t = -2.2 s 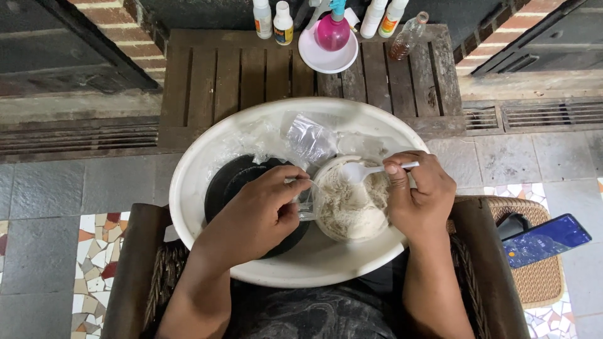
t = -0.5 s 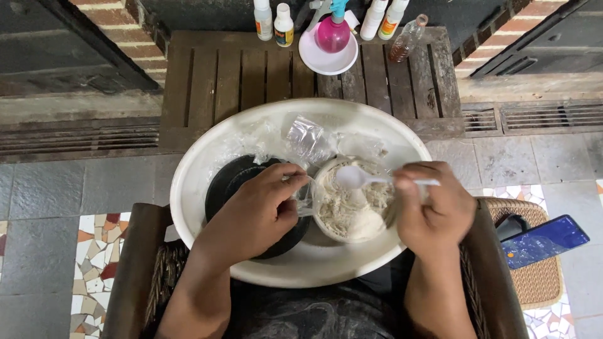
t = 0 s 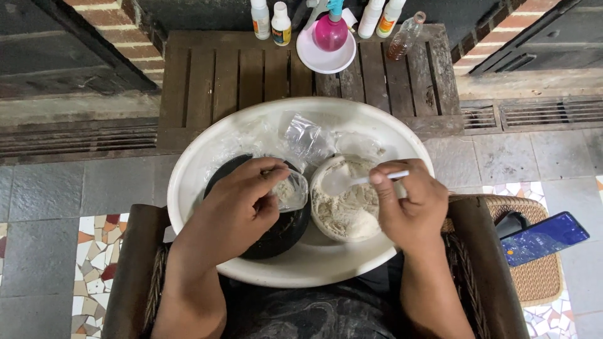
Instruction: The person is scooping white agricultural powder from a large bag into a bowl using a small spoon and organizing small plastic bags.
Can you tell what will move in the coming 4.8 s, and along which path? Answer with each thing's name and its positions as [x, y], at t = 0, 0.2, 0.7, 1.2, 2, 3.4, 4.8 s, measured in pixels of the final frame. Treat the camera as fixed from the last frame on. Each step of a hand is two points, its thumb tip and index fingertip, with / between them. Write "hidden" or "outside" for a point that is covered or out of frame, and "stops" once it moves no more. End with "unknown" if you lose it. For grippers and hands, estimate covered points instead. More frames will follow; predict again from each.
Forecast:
white plastic spoon: [356, 181] [344, 184] [345, 188] [331, 202] [367, 185] [374, 172] [374, 169]
small clear plastic bag: [291, 191] [292, 192] [295, 194] [296, 194] [300, 197] [308, 200] [309, 202]
left hand: [272, 199]/[286, 173] [274, 201]/[288, 174] [277, 202]/[292, 176] [276, 201]/[292, 176] [281, 205]/[299, 181] [293, 208]/[307, 185] [293, 208]/[308, 187]
right hand: [374, 175]/[377, 176] [352, 180]/[360, 184] [354, 184]/[369, 196] [334, 198]/[343, 201] [385, 175]/[384, 175] [394, 165]/[392, 165] [393, 160]/[389, 160]

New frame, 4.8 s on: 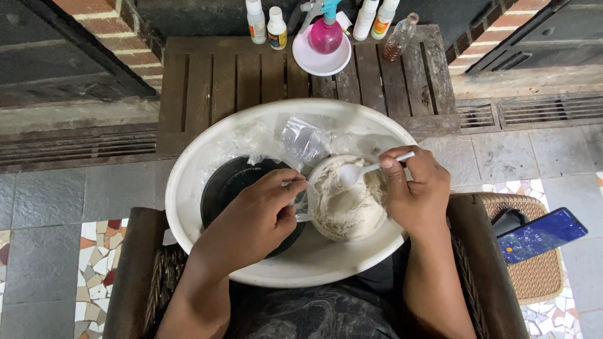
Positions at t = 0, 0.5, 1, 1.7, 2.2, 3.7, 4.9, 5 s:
white plastic spoon: [369, 168] [373, 168] [386, 183] [319, 217] [382, 174] [364, 173] stops
left hand: [290, 208]/[305, 187] [289, 209]/[306, 189] [290, 209]/[306, 188] [293, 210]/[308, 187] [299, 196]/[309, 199] [293, 202]/[304, 197] [298, 209]/[309, 191] [295, 210]/[309, 196]
right hand: [388, 158]/[384, 158] [396, 158]/[394, 157] [426, 166]/[416, 176] [350, 212]/[326, 217] [403, 165]/[401, 167] [382, 162]/[378, 167] stops

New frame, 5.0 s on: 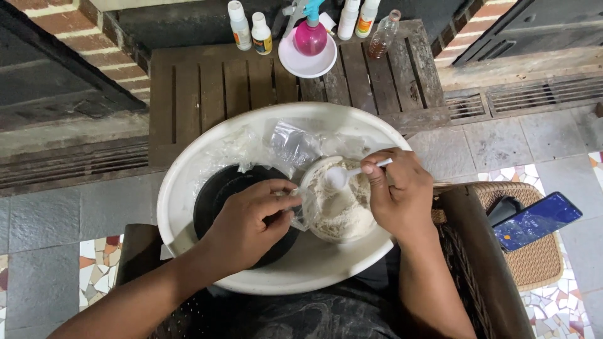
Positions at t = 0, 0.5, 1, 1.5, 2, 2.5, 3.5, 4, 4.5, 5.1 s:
white plastic spoon: [354, 171] [358, 170] [357, 171] [358, 172] [359, 173] [358, 173] [310, 216] [359, 176] [361, 172] [355, 173]
right hand: [368, 160]/[365, 169] [373, 159]/[368, 165] [371, 159]/[368, 165] [374, 159]/[369, 165] [372, 160]/[370, 167] [367, 159]/[364, 168] [324, 214]/[317, 221] [375, 167]/[372, 170] [378, 163]/[375, 167] [368, 161]/[365, 168]

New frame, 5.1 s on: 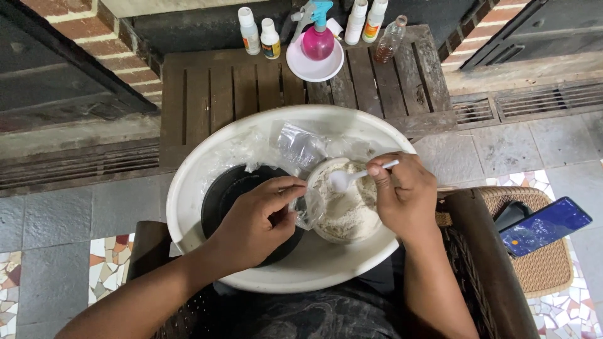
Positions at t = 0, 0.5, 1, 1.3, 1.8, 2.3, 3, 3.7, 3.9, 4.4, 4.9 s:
white plastic spoon: [360, 174] [379, 173] [319, 211] [378, 187] [354, 180] [382, 168] [367, 180] [376, 171] stops
right hand: [373, 163]/[370, 170] [409, 158]/[400, 165] [334, 212]/[327, 219] [407, 185]/[402, 185] [367, 171]/[366, 176] [401, 159]/[398, 164] [374, 175]/[371, 181] [393, 165]/[388, 171] [389, 164]/[385, 170] [394, 162]/[390, 168] [398, 159]/[393, 165]

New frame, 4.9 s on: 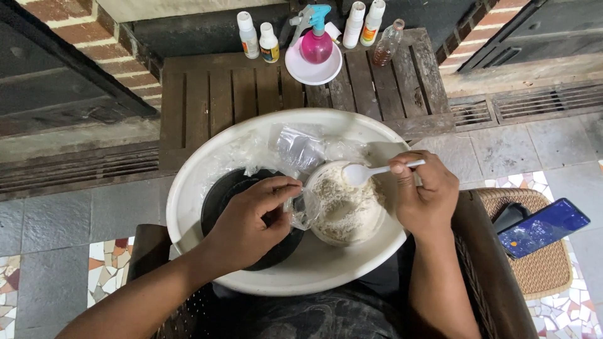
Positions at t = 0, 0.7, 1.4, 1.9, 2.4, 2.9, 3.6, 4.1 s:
white plastic spoon: [378, 170] [336, 204] [366, 176] [362, 178] [369, 173] [369, 173] [374, 172] [374, 172]
right hand: [397, 161]/[392, 167] [355, 202]/[342, 215] [387, 166]/[382, 169] [378, 168]/[375, 174] [387, 164]/[383, 170] [386, 161]/[382, 166] [393, 161]/[387, 168] [392, 160]/[387, 168]

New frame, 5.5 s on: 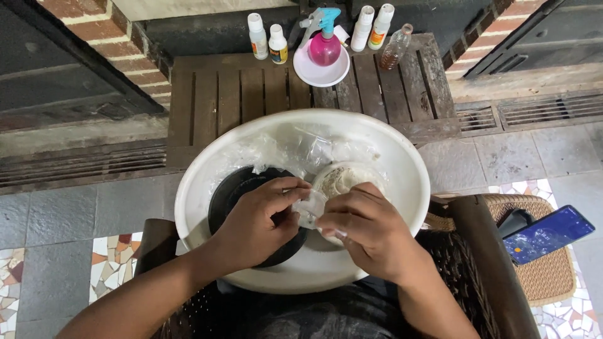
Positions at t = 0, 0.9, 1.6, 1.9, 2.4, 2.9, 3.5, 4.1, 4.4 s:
white plastic spoon: [316, 217] [316, 218] [389, 186] [371, 179] [385, 176] [380, 177] stops
small clear plastic bag: [310, 207] [311, 206] [309, 206] [308, 207] [286, 207] [306, 214] stops
left hand: [297, 212]/[312, 193] [294, 214]/[309, 192] [291, 212]/[305, 188] [290, 214]/[305, 187] [267, 218]/[284, 191] [291, 217]/[307, 194] stops
right hand: [337, 218]/[321, 225] [328, 230]/[321, 225] [413, 191]/[407, 185] [390, 172]/[385, 174] [407, 168]/[401, 171] [400, 168]/[395, 170] [395, 167]/[390, 171] [397, 167]/[392, 170] [401, 166]/[395, 169]

